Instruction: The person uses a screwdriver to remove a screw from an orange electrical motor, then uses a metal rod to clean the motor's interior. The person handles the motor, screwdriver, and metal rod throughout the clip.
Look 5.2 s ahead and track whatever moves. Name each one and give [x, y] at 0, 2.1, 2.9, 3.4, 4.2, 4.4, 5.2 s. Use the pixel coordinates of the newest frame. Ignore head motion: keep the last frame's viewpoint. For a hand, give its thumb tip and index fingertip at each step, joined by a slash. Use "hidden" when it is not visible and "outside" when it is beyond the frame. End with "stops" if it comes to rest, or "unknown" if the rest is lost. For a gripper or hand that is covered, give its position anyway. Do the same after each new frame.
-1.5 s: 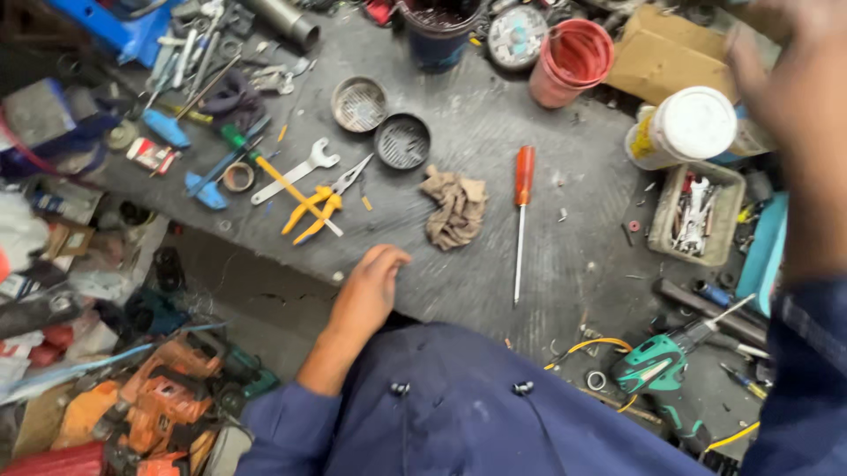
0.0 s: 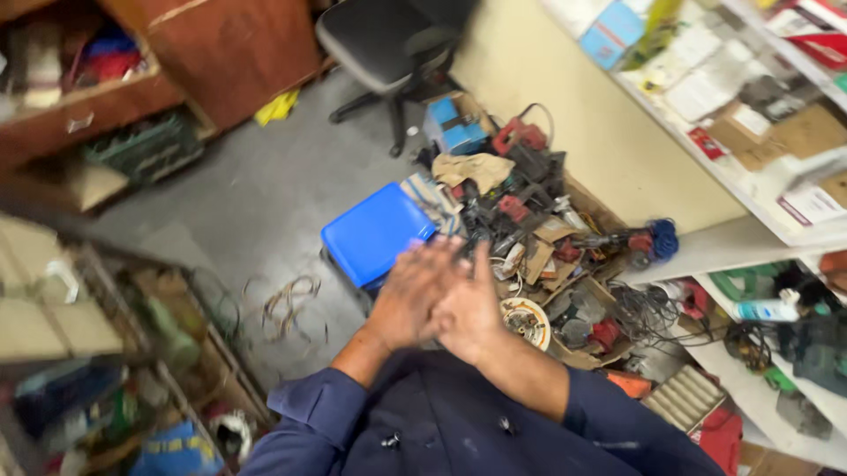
small red and white box: hidden hidden hidden hidden [413, 245] [324, 432] outside
left hand: [457, 317]/[456, 258] [361, 320]/[347, 323] [378, 330]/[363, 333] [374, 331]/[358, 332] [351, 375]/[336, 361] [334, 440]/[313, 423] outside

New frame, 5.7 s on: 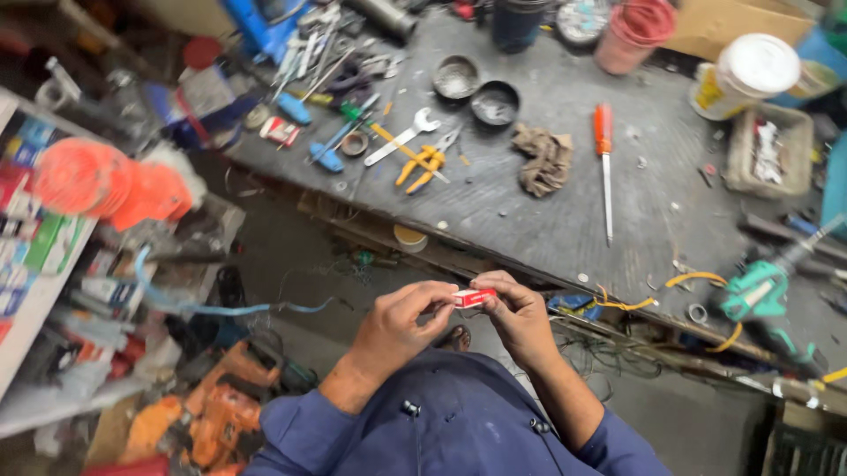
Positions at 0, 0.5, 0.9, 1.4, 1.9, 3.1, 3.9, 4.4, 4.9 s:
small red and white box: [474, 297] [403, 295] [346, 288] [353, 288] [422, 230] [548, 198] stops
pair of small carbon brushes: hidden hidden hidden hidden hidden [479, 218] [479, 203] [481, 180] [481, 180]
left hand: [452, 307]/[451, 290] [357, 301]/[356, 290] [280, 306]/[281, 302] [260, 308]/[257, 291] [366, 221]/[373, 207] [478, 197]/[494, 174] [478, 202]/[478, 178] [435, 216]/[438, 201] [295, 219]/[295, 204]
right hand: [483, 301]/[476, 287] [404, 283]/[397, 272] [334, 302]/[324, 276] [329, 313]/[352, 270] [415, 238]/[429, 214] [498, 222]/[499, 201] [500, 202]/[499, 190] [492, 202]/[495, 197] [479, 179]/[480, 168]

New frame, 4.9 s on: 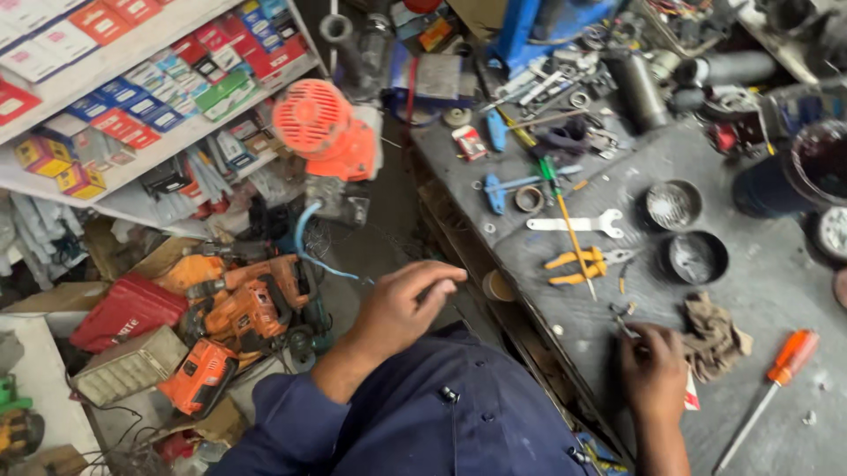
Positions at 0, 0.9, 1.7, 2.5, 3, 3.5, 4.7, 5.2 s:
left hand: [445, 286]/[454, 272] outside outside [315, 202]/[335, 216] [333, 177]/[367, 189] [318, 163]/[343, 162] unknown
right hand: [621, 333]/[629, 324] [283, 211]/[304, 183] [287, 199]/[300, 186] [393, 300]/[398, 284] [469, 318]/[470, 303] [474, 314]/[471, 295] outside unknown

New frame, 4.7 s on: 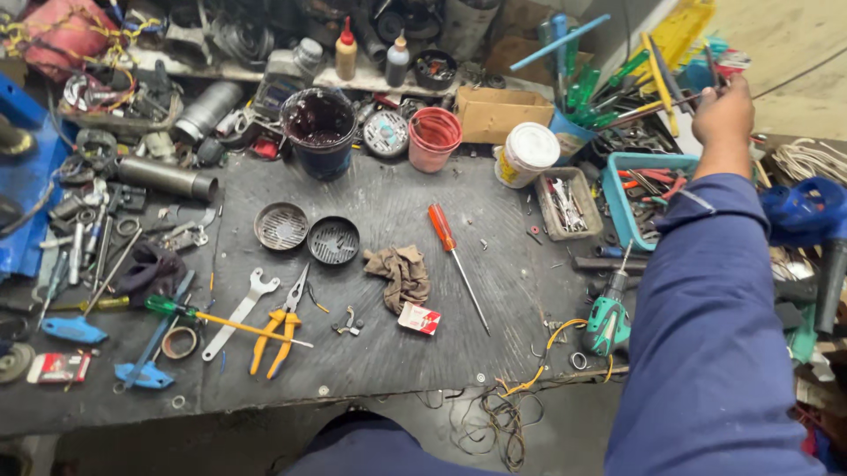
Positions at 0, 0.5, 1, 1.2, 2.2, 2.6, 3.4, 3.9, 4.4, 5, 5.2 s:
T-handle metal rod screwdriver: [688, 95] [453, 204] outside outside hidden outside outside hidden hidden hidden hidden

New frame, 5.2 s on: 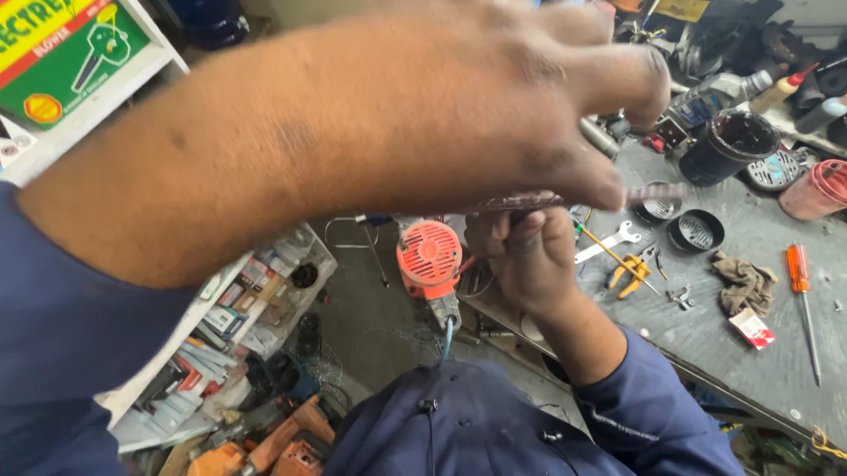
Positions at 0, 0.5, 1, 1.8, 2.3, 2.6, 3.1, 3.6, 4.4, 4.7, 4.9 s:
T-handle metal rod screwdriver: [536, 202] [526, 232] [516, 231] [511, 191] [527, 202] [516, 210] [535, 203] [517, 189] [518, 171] [519, 189] [491, 179]
left hand: [555, 198]/[589, 196] [536, 162]/[481, 188] [499, 258]/[546, 217] [488, 256]/[508, 204] [498, 261]/[478, 234] [511, 264]/[502, 214] [504, 261]/[475, 229] [470, 253]/[496, 230] [487, 243]/[483, 219] [480, 238]/[489, 204] [478, 231]/[478, 205]
right hand: [537, 224]/[502, 232] [489, 211]/[480, 225] [467, 259]/[478, 251] [468, 259]/[463, 250] [466, 272]/[477, 255] [469, 271]/[465, 261] [462, 275]/[465, 255] [464, 264]/[457, 245] [456, 277]/[464, 238] [446, 293]/[449, 273] [443, 280]/[448, 267]

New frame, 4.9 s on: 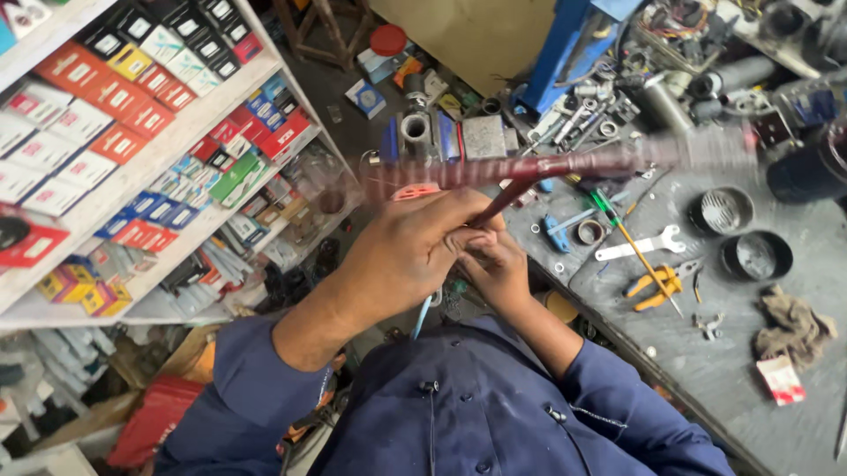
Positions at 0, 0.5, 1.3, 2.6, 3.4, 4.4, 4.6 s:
orange power tool motor with blue cord: [416, 198] [416, 198] [416, 198] hidden [363, 222] [358, 243] [247, 256]
T-handle metal rod screwdriver: [529, 172] [253, 316] [213, 203] [469, 215] [383, 200] [295, 213] [304, 211]
left hand: [489, 238]/[496, 211] [325, 303]/[302, 279] [317, 230]/[311, 221] [386, 258]/[390, 252] [378, 257]/[372, 251] [360, 263]/[395, 228] [199, 253]/[310, 137]
right hand: [461, 255]/[469, 245] [466, 244]/[472, 234] [739, 313]/[751, 315] [199, 310]/[185, 215] [282, 198]/[302, 198] [301, 175]/[290, 239] [323, 255]/[308, 253]

